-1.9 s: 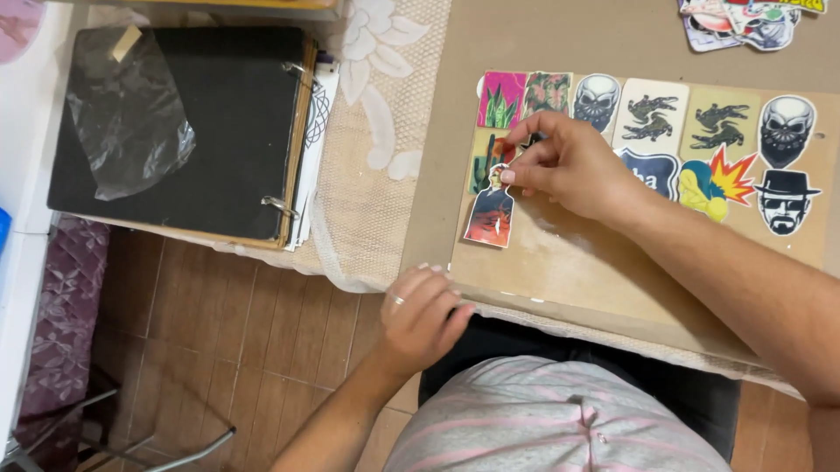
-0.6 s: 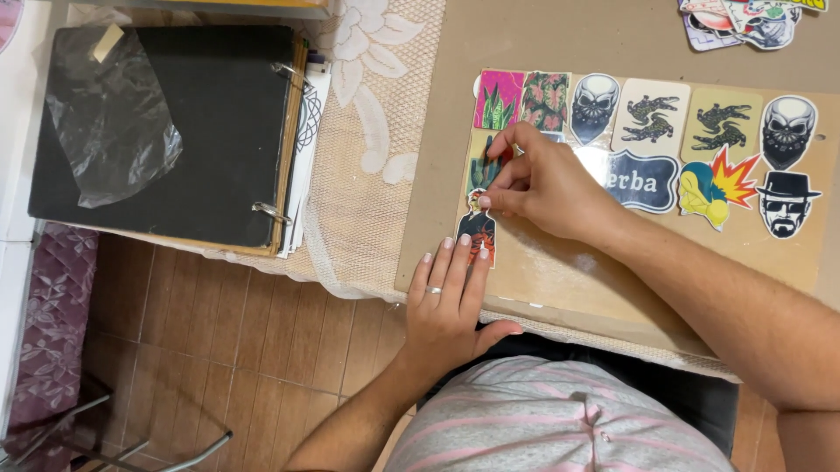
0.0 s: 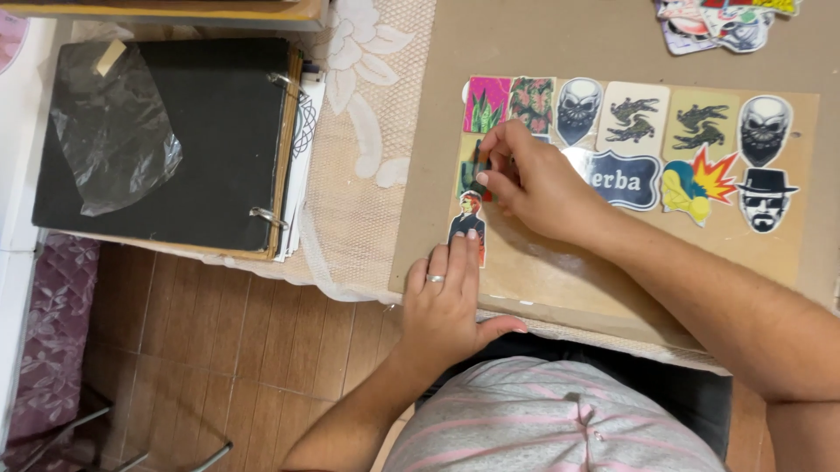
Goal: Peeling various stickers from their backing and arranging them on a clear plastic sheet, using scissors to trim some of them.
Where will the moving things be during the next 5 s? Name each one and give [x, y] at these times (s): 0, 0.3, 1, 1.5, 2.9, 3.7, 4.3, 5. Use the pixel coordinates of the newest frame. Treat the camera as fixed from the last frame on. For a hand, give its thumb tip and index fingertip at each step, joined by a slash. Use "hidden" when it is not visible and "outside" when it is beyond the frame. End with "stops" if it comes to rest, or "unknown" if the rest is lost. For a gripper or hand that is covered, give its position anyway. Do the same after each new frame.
man in dark and orange suit sticker: [467, 228] [503, 228] [634, 220] stops
left hand: [527, 329]/[473, 239] [524, 336]/[479, 232] [568, 297]/[534, 191] [563, 167]/[565, 120] outside outside outside unknown
right hand: [491, 179]/[485, 154] [605, 204]/[598, 154] [767, 294]/[796, 217] outside outside outside outside outside

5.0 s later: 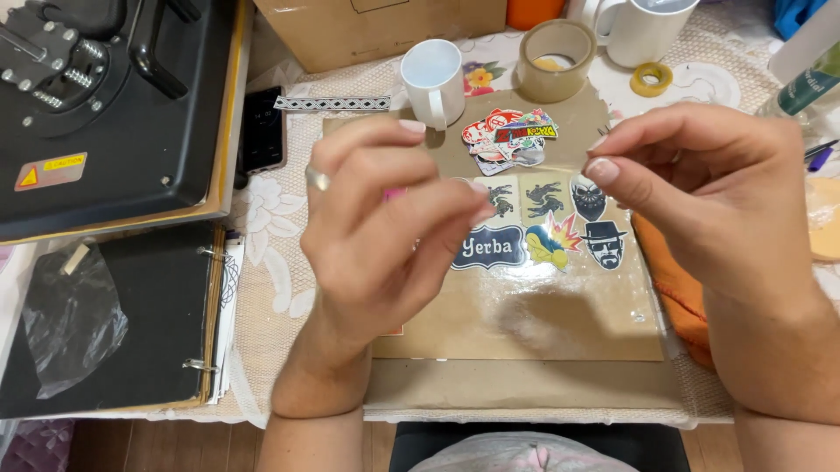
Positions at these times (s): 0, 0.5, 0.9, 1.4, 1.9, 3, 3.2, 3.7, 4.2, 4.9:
black-handled scissors: [605, 134] [605, 134] [605, 134] [605, 134] [605, 134] [605, 134] [605, 134] [605, 134] [632, 158] [652, 176]
strip of clear tape: [545, 170] [557, 176] [545, 171] [535, 167] [539, 169] [546, 168] [548, 164] [545, 153] [545, 153] [564, 156]
left hand: [476, 203]/[474, 191] [496, 189]/[529, 200] [519, 179]/[489, 105] [508, 171]/[480, 112] [510, 177]/[483, 131] [543, 195]/[534, 113] [530, 173]/[529, 151] [525, 167]/[524, 147] [532, 175]/[539, 145] [523, 160]/[547, 152]
right hand: [588, 168]/[600, 155] [588, 190]/[605, 178] [580, 182]/[592, 177] [580, 157]/[576, 171] [592, 176]/[573, 175] [591, 184]/[596, 162] [579, 167]/[583, 161] [569, 165]/[572, 143] [576, 148]/[591, 142] [660, 199]/[663, 171]

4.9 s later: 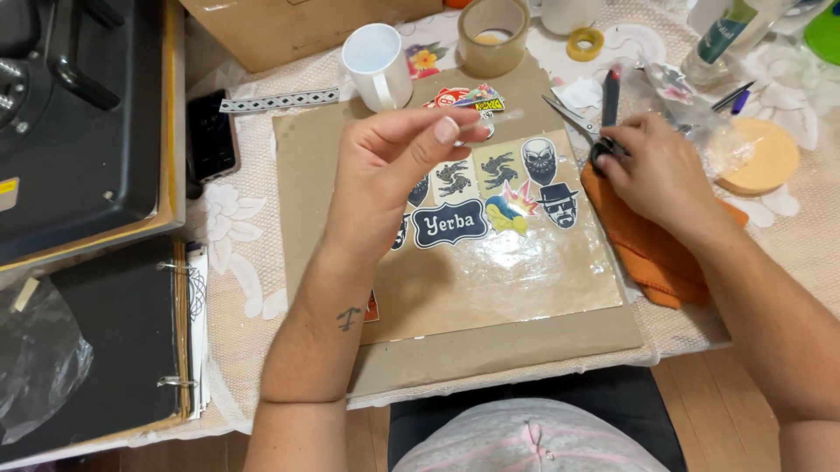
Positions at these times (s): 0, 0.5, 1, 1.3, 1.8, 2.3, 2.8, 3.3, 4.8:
black-handled scissors: [593, 136] [606, 139] [540, 206] [541, 200] [557, 180] [524, 191] [594, 154] hidden hidden
strip of clear tape: [491, 118] [493, 125] [528, 150] [526, 147] [494, 120] [522, 130] [42, 80] hidden outside
Dragon Ball logo sticker: [483, 105] [483, 105] [483, 105] [483, 105] [483, 105] [483, 105] [483, 105] [452, 111] hidden
left hand: [452, 125]/[476, 117] [469, 135]/[473, 120] [506, 158]/[510, 149] [505, 156]/[509, 145] [507, 160]/[476, 126] [502, 152]/[507, 132] [151, 120]/[11, 91] [132, 198]/outside [199, 201]/[19, 152]
right hand: [603, 158]/[604, 131] [605, 187]/[601, 136] [500, 241]/[521, 219] [503, 228]/[525, 222] [539, 191]/[551, 202] [539, 189]/[540, 192] [618, 171]/[623, 184] [480, 116]/[477, 98] [458, 143]/[480, 99]

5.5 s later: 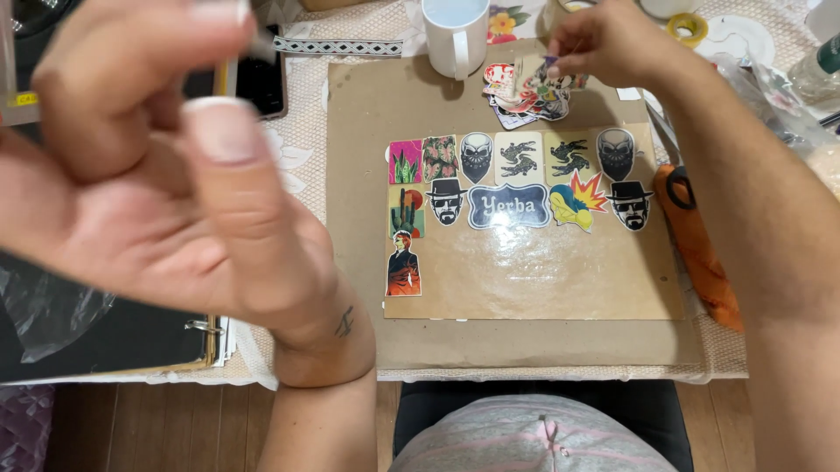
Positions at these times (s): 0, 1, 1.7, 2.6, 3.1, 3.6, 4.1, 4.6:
Frida sticker: [535, 81] [702, 97] [743, 112] [681, 114] [462, 242] [434, 252] stops
strip of clear tape: [7, 59] [572, 324] [615, 310] outside hidden hidden hidden hidden
left hand: [390, 118]/outside [555, 348]/[588, 158] [582, 324]/[624, 213] [586, 140]/outside [422, 256]/[332, 157] [426, 302]/[380, 236] [445, 316]/[416, 249] [444, 317]/[415, 248]
right hand: [551, 74]/[556, 71] [650, 172]/[637, 179] [649, 206]/[636, 199] [623, 130]/[674, 118] [476, 226]/[483, 197] [454, 243]/[460, 214] [447, 243]/[457, 214] [438, 236]/[447, 205]

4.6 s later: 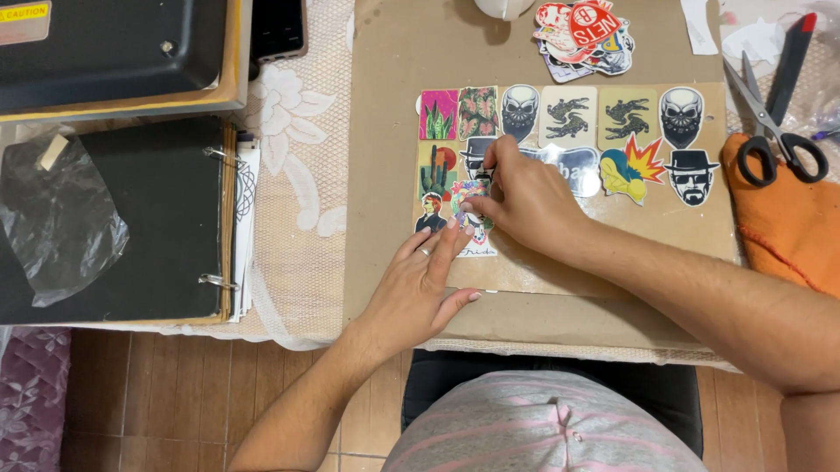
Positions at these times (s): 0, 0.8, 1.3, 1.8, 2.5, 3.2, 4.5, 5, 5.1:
Frida sticker: [472, 220] [501, 219] stops
red Nets sticker: [591, 24] [591, 24] [591, 24] [591, 24] [591, 24] [591, 24] [582, 23] [590, 16] [610, 7]
black-handled scissors: [769, 128] [759, 120] [773, 112] [623, 191] [624, 184] [621, 194] hidden hidden [804, 122]
strip of clear tape: hidden [596, 84] [597, 128] [595, 135] [593, 137] [608, 161] hidden hidden hidden
left hand: [477, 292]/[454, 216] [562, 99]/[577, 83] [580, 138]/[584, 126] [583, 143]/[586, 129] [585, 145]/[588, 132] [594, 146]/[604, 114] [478, 98]/[453, 53] [468, 103]/[447, 50] [477, 103]/[456, 51]
right hand: [476, 204]/[489, 170] [764, 137]/[785, 99] [758, 164]/[769, 99] [585, 237]/[601, 205] [578, 227]/[597, 202] [629, 197]/[613, 174] [597, 46]/[568, 10] [605, 31]/[600, 7] [612, 5]/[613, 2]

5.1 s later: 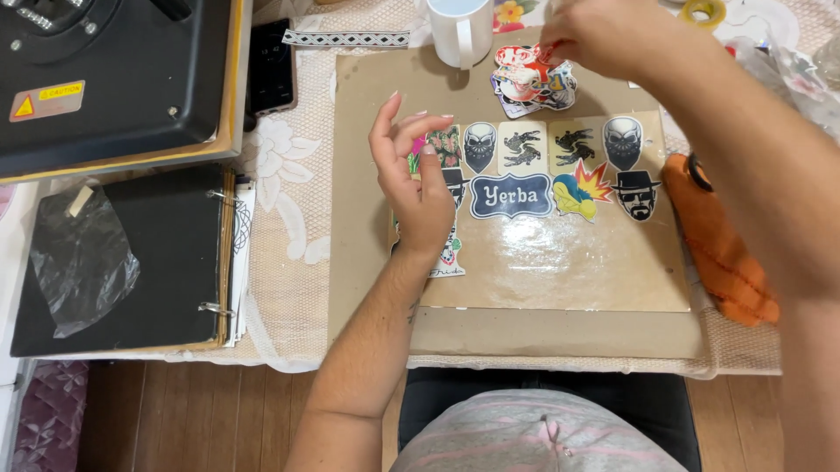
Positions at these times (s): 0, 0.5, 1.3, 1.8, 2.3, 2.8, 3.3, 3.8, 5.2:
red Nets sticker: [551, 54] [580, 227] [584, 228] [573, 223] [483, 226] [481, 234] [482, 235] [491, 229] [491, 229]
black-handled scissors: [696, 170] [696, 170] [696, 170] [696, 170] [696, 170] [696, 170] [696, 170] [703, 135] [650, 142]
left hand: [422, 141]/[400, 101] [563, 252]/[505, 239] [546, 240]/[545, 243] [547, 224]/[498, 250] [427, 234]/[370, 183] [460, 251]/[430, 189] [494, 272]/[485, 210] [479, 242]/[482, 185] [564, 214]/[571, 145]
right hand: [552, 52]/[554, 49] [610, 221]/[603, 229] [605, 224]/[603, 230] [605, 222]/[592, 227] [502, 219]/[502, 197] [499, 227]/[504, 209] [498, 230]/[501, 209] [695, 159]/[705, 142] [577, 186]/[599, 175]

